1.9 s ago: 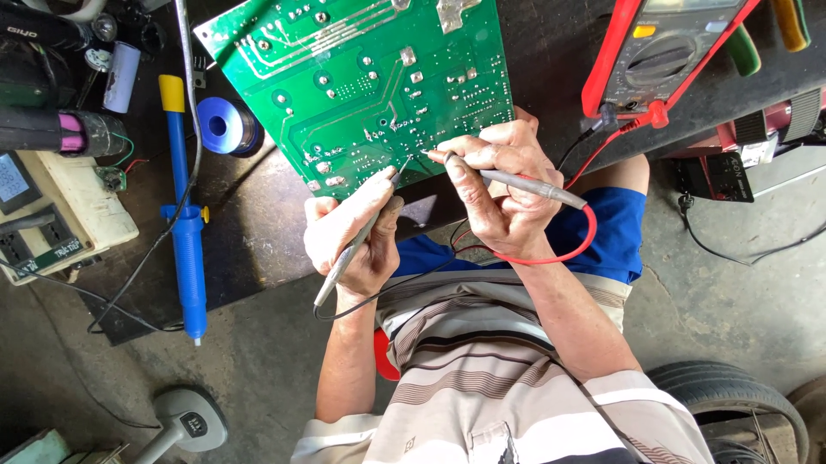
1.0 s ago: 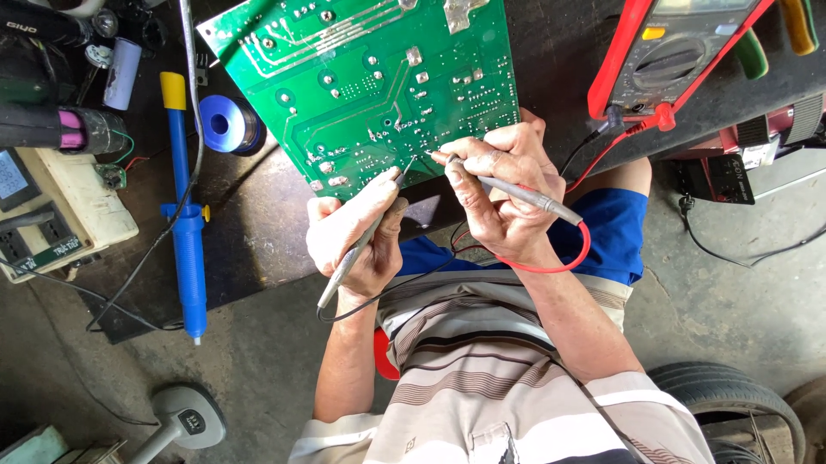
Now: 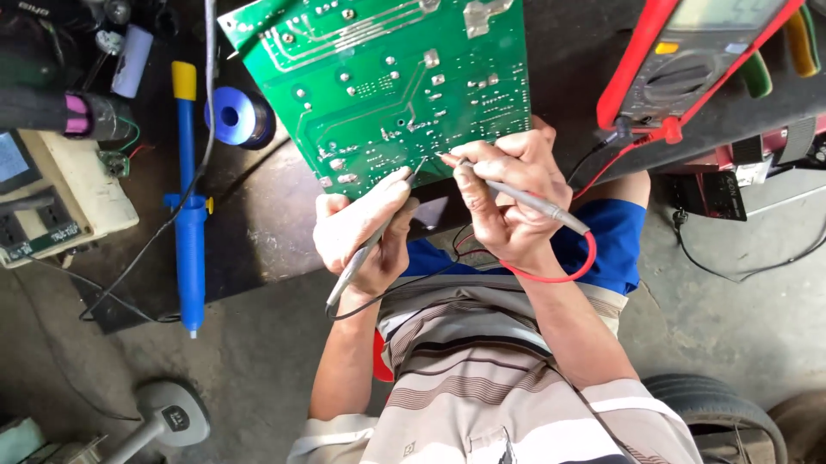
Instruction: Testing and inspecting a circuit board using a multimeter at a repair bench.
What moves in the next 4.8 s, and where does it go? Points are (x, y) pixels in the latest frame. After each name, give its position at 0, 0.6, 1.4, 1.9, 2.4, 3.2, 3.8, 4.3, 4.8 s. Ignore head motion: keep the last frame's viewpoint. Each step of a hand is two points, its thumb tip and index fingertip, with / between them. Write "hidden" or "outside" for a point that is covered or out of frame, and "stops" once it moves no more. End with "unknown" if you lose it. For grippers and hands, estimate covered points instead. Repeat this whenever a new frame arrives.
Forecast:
grey multimeter probe with black lead: (370, 241) (363, 245) (372, 247) (404, 253) (399, 238) stops
grey multimeter probe with red lead: (514, 192) (525, 196) (535, 192) (542, 186) (535, 182) stops
left hand: (407, 201)/(413, 189) (403, 207)/(400, 197) (413, 208)/(409, 197) (435, 211)/(431, 195) (430, 202)/(427, 183) (431, 197)/(427, 183) (431, 196)/(427, 181) (431, 195)/(431, 181) (439, 190)/(439, 181)
right hand: (462, 170)/(476, 176) (467, 174)/(484, 179) (485, 170)/(502, 177) (488, 160)/(507, 169) (481, 160)/(501, 166) (482, 158)/(501, 164) (482, 156)/(501, 162) (480, 157)/(499, 163) (480, 156)/(496, 169)

